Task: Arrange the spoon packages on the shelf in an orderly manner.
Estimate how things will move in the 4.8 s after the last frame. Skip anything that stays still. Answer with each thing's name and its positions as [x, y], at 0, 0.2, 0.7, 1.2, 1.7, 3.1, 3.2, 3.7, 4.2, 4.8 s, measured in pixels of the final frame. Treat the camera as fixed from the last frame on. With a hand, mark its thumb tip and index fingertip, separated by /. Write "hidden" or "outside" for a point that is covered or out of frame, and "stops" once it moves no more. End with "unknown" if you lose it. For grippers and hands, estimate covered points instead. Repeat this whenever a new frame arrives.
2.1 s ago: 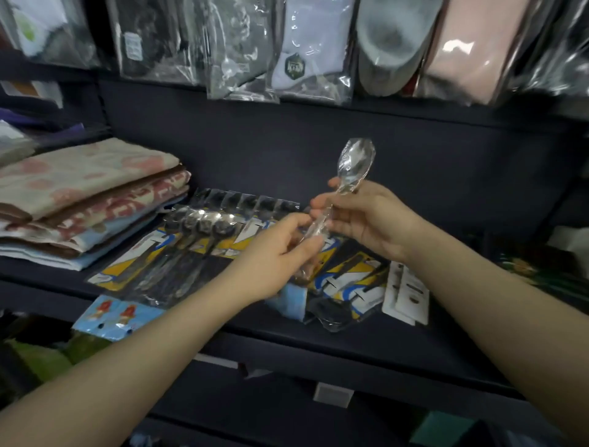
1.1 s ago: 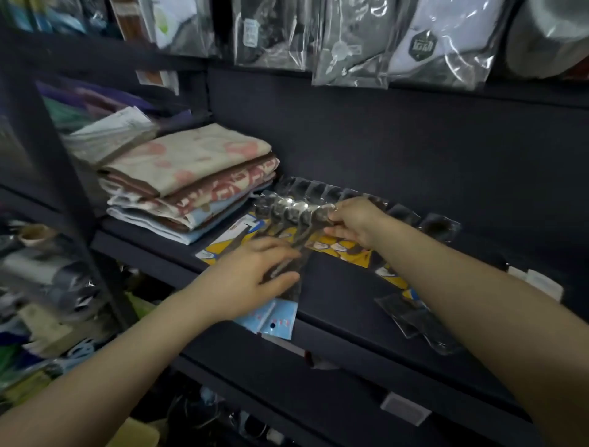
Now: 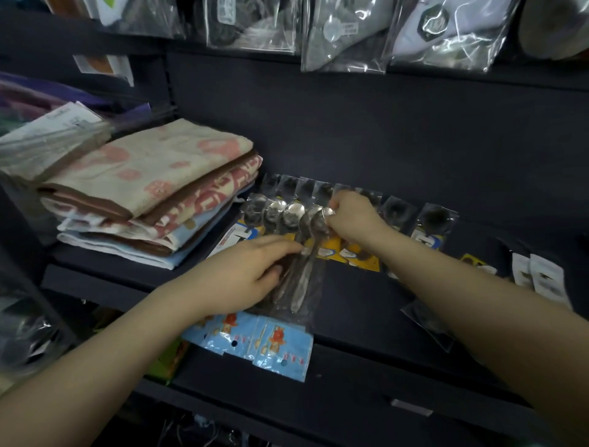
spoon in clear sleeve with blue label: [300, 284] [302, 284] [313, 285] [334, 295] stops
spoon package with yellow card: [423, 241] [423, 241] [423, 241] [423, 241] [428, 247] [488, 213] [488, 227] [433, 277] [337, 284] [358, 291]
left hand: [281, 267]/[304, 245] [301, 278]/[317, 259] [307, 283]/[322, 255] [368, 270]/[369, 239] [394, 276]/[402, 239] [405, 275]/[420, 247] [402, 275]/[413, 248] [424, 280]/[412, 228] [363, 351]/[333, 296] [368, 332]/[358, 276]
right hand: [336, 217]/[333, 216] [340, 216]/[339, 219] [343, 213]/[323, 198] [366, 249]/[373, 214] [446, 214]/[457, 204] [539, 173]/[541, 155] [530, 180]/[524, 165] [425, 182]/[423, 168] [347, 228]/[341, 221] [377, 227]/[366, 209]

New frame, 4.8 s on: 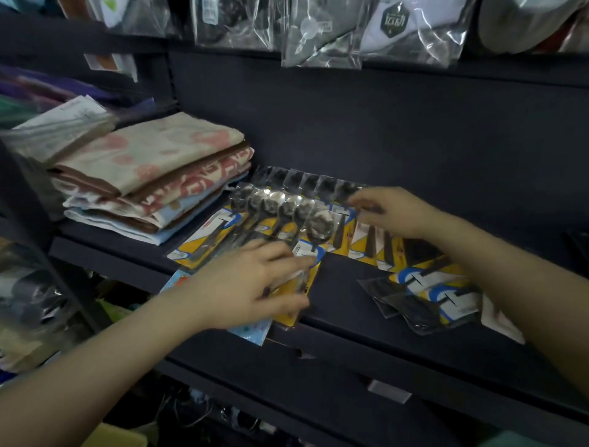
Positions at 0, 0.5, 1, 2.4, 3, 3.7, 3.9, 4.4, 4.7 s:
spoon package with yellow card: [446, 306] [446, 306] [446, 306] [436, 175] [334, 271] [337, 271] [339, 273] [325, 275] [327, 269]
left hand: [310, 300]/[319, 256] [364, 260]/[368, 243] [370, 261]/[377, 231] [437, 242]/[417, 187] [357, 321]/[339, 261] [302, 317]/[325, 270] [294, 336]/[326, 279] [310, 340]/[329, 277] [366, 288]/[378, 264]
right hand: [352, 215]/[344, 199] [381, 267]/[375, 219] [381, 268]/[376, 216] [507, 20]/[523, 60] [346, 217]/[350, 219] [356, 212]/[352, 203] [357, 217]/[355, 210] [349, 221]/[355, 197] [439, 335]/[395, 290]

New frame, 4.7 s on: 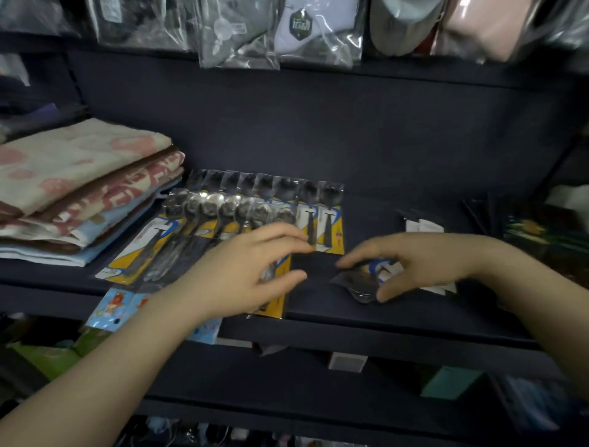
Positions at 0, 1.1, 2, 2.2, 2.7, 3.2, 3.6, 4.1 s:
spoon package with yellow card: [375, 275] [296, 240] [301, 272] [298, 269] [297, 248] stops
spoon package with yellow card: [412, 229] [412, 229] [412, 229] [412, 229] [422, 259] [432, 267] [407, 222] [336, 278]
left hand: [305, 269]/[315, 247] [320, 258]/[310, 211] [279, 336]/[297, 271] [280, 321]/[294, 272] [340, 295]/[343, 263] [388, 275]/[388, 286] [376, 223]/[386, 226] [335, 279]/[327, 250]
right hand: [373, 299]/[334, 268] [295, 156]/[300, 134] [313, 211]/[311, 211] [309, 210]/[308, 207] [384, 271]/[398, 248] [437, 299]/[426, 255] [383, 279]/[378, 273] [341, 217]/[343, 214]

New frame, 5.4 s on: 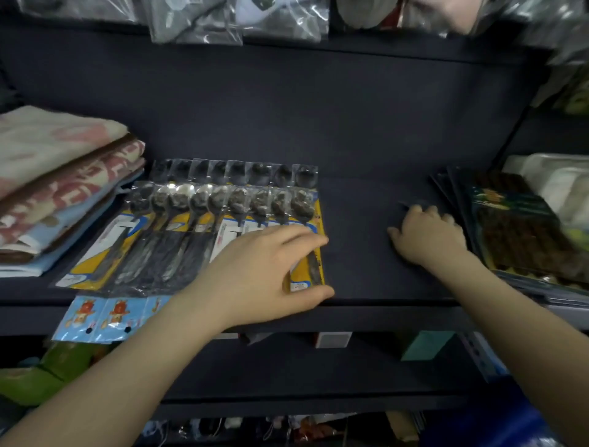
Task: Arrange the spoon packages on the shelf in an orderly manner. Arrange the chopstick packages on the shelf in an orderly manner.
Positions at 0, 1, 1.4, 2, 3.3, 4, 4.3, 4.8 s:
spoon package with yellow card: [428, 235] [351, 233] [331, 250] [332, 249] [326, 240] stops
stack of brown chopstick packages: [517, 226] [517, 226] [517, 226] [517, 226] [517, 226] [507, 234] [502, 235] [574, 278]
left hand: [332, 285]/[327, 236] [364, 252]/[349, 252] [323, 289]/[318, 239] [320, 293]/[320, 235] [383, 280]/[388, 248] [488, 227]/[470, 238] [483, 227]/[488, 241] outside/[585, 280]
right hand: [390, 226]/[421, 213] [368, 158]/[367, 151] [328, 195]/[323, 195] [319, 233]/[310, 231] [501, 230]/[502, 225] [567, 218]/[556, 225] [548, 213]/[526, 224] [569, 261]/[549, 241]

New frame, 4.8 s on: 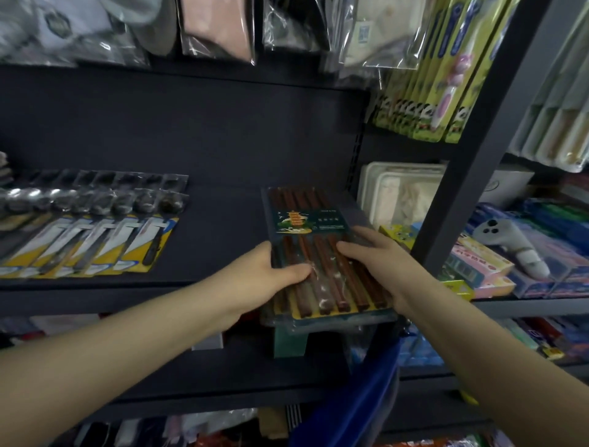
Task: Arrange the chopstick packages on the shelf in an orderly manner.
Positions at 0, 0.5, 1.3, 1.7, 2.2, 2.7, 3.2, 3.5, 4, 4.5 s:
stack of brown chopstick packages: [320, 253] [310, 279] [302, 114] [302, 136] [306, 139] [322, 225] [331, 223] [330, 221] [330, 218] [334, 214]
left hand: [314, 261]/[304, 250] [295, 305]/[277, 291] [292, 193]/[252, 138] [291, 179]/[238, 101] [286, 197]/[248, 143] [302, 207]/[295, 222] [310, 205]/[291, 201] [319, 212]/[302, 198] [313, 211]/[317, 197] [284, 207]/[292, 192]
right hand: [332, 242]/[342, 229] [326, 274]/[359, 244] [304, 172]/[329, 146] [302, 180]/[328, 127] [312, 185]/[329, 169] [334, 203]/[334, 218] [334, 232]/[343, 201] [345, 277]/[331, 216] [331, 277]/[319, 218] [328, 279]/[292, 258]

